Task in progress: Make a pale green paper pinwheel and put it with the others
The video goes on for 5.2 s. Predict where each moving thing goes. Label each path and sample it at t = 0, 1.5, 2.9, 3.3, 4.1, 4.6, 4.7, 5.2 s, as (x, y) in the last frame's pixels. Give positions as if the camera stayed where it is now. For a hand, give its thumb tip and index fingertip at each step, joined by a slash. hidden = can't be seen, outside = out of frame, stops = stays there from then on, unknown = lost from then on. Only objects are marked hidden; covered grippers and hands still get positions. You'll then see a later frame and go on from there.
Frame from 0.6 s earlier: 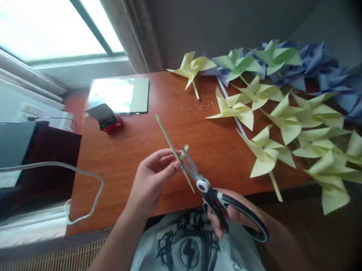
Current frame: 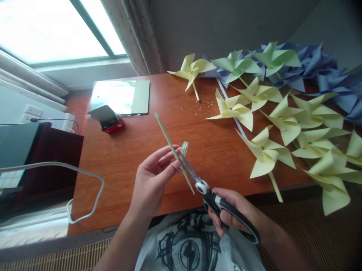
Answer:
black and white scissors: (203, 188) (207, 179) (153, 161) (151, 164) (139, 145) stops
small tape roll: (184, 149) (185, 154) (185, 154) (185, 154) (181, 150) (178, 147) (170, 139) (152, 125)
pale green rolled paper stick: (175, 153) (168, 151) (133, 162) (132, 165) (118, 168) (134, 163) (133, 163) (129, 163)
left hand: (183, 163)/(178, 148) (175, 157)/(170, 144) (142, 168)/(138, 154) (139, 171)/(136, 157) (127, 177)/(123, 160) (141, 170)/(138, 156) (139, 169)/(136, 154) (135, 168)/(132, 155)
right hand: (220, 217)/(213, 214) (220, 210)/(213, 204) (165, 171)/(167, 170) (169, 175)/(164, 174) (164, 167)/(169, 159) (176, 153)/(180, 142) (169, 145)/(172, 136) (153, 133)/(156, 121)

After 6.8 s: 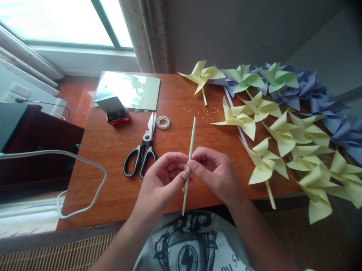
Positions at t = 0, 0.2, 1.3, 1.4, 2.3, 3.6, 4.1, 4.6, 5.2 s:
black and white scissors: (147, 140) (147, 140) (172, 163) (172, 164) (223, 155) (209, 178) (207, 176) stops
pale green rolled paper stick: (189, 166) (189, 160) (167, 159) (170, 160) (186, 161) (183, 152) (185, 153) stops
left hand: (193, 172)/(188, 161) (192, 170)/(190, 163) (168, 168)/(168, 169) (171, 167)/(171, 167) (187, 164)/(187, 163) (182, 158)/(181, 153) (183, 159)/(184, 155) stops
right hand: (186, 165)/(191, 169) (186, 162)/(191, 167) (179, 185)/(184, 179) (180, 186)/(184, 180) (209, 180)/(207, 181) (211, 204)/(214, 196) (207, 204)/(212, 195) stops

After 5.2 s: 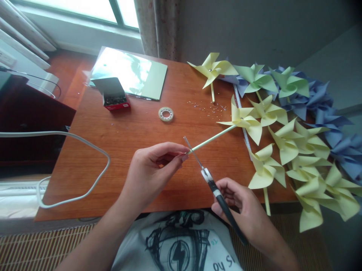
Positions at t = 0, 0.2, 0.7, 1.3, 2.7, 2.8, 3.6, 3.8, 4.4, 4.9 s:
black and white scissors: (208, 177) (207, 176) (208, 176) (208, 177) (202, 173) (201, 172) (198, 171) stops
pale green rolled paper stick: (191, 151) (191, 151) (188, 151) (189, 154) (189, 158) stops
left hand: (188, 158)/(189, 153) (188, 159)/(189, 153) (187, 157)/(184, 141) (189, 159)/(183, 135) (189, 162)/(181, 129) (188, 162)/(181, 129) (185, 161)/(176, 128) (187, 161)/(176, 127) (186, 161)/(186, 170) (187, 164)/(184, 174)
right hand: (206, 209)/(212, 198) (206, 207)/(212, 198) (208, 202)/(213, 198) (207, 205)/(215, 199) (202, 197)/(208, 190) (201, 196)/(207, 190) (198, 193)/(205, 185) (198, 192)/(205, 183) (198, 194)/(204, 185) (197, 195)/(202, 182)

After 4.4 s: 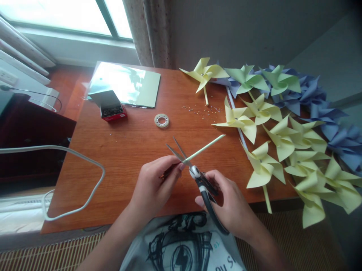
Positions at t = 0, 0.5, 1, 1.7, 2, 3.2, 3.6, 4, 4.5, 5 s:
black and white scissors: (196, 175) (195, 175) (196, 174) (196, 173) (196, 173) (191, 169) (189, 166) stops
pale green rolled paper stick: (184, 162) (184, 164) (184, 163) (185, 163) (185, 163) (188, 152) (187, 148) stops
left hand: (183, 166)/(183, 174) (183, 168)/(182, 179) (184, 167)/(183, 179) (189, 170)/(189, 175) (190, 171)/(190, 174) (175, 171)/(188, 150) (175, 167)/(186, 146) stops
right hand: (197, 197)/(203, 188) (196, 198)/(201, 185) (198, 197)/(202, 183) (198, 197)/(204, 182) (198, 197)/(204, 183) (197, 189)/(202, 175) (196, 184)/(201, 172) (194, 185)/(200, 172) stops

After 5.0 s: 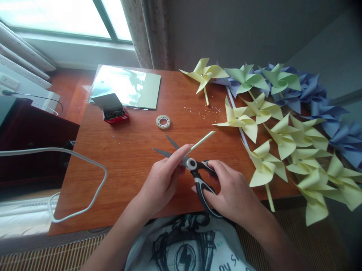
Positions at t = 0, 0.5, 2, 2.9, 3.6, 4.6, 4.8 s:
black and white scissors: (192, 165) (191, 163) (204, 146) (196, 151) (131, 138) (135, 138) (136, 137)
pale green rolled paper stick: (191, 149) (191, 149) hidden (165, 161) stops
short pale green paper stick piece: hidden hidden (185, 172) (185, 172) (177, 170) stops
left hand: (179, 166)/(191, 147) (177, 166)/(191, 146) (175, 161)/(184, 150) (203, 180)/(192, 147) (134, 155)/(125, 135) (140, 154)/(130, 138) (144, 153)/(134, 137)
right hand: (198, 185)/(203, 169) (196, 184)/(203, 167) (210, 163)/(212, 160) (188, 178)/(187, 168) (190, 175)/(187, 166) (196, 166)/(188, 167) (196, 167)/(188, 167)

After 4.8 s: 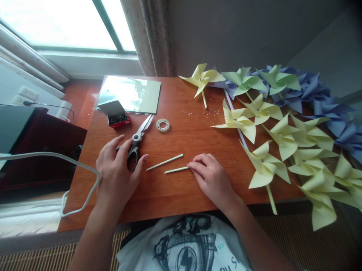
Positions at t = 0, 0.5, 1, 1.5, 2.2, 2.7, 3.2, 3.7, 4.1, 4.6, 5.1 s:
pale green rolled paper stick: (165, 162) (172, 159) (168, 164) (172, 158) (180, 157) (151, 137) (146, 142) (138, 147) stops
short pale green paper stick piece: (177, 170) (188, 174) (177, 170) (177, 167) (181, 159) (153, 138) (148, 143) (148, 145) (148, 145) (148, 145) hidden
pale green paper sheet: (140, 96) (140, 96) (140, 96) (140, 96) (140, 96) (140, 96) (140, 96) (140, 96) (140, 95) (148, 93) (177, 142)
left hand: (145, 155)/(136, 140) (170, 162)/(170, 162) (144, 156)/(139, 142) (173, 164)/(171, 163) (172, 165)/(175, 168) (148, 146)/(147, 146) (147, 141)/(145, 137) (185, 167)/(187, 166) (184, 171)/(186, 172) (184, 170)/(185, 172) (187, 206)/(200, 209)
right hand: (195, 168)/(187, 169) (191, 162)/(182, 163) (187, 159)/(178, 158) (192, 165)/(187, 161) (191, 166)/(186, 160) (191, 166)/(186, 161) (191, 166)/(185, 163) (159, 111)/(155, 108) (159, 108)/(161, 112) (168, 83)/(168, 91) (217, 162)/(205, 158)

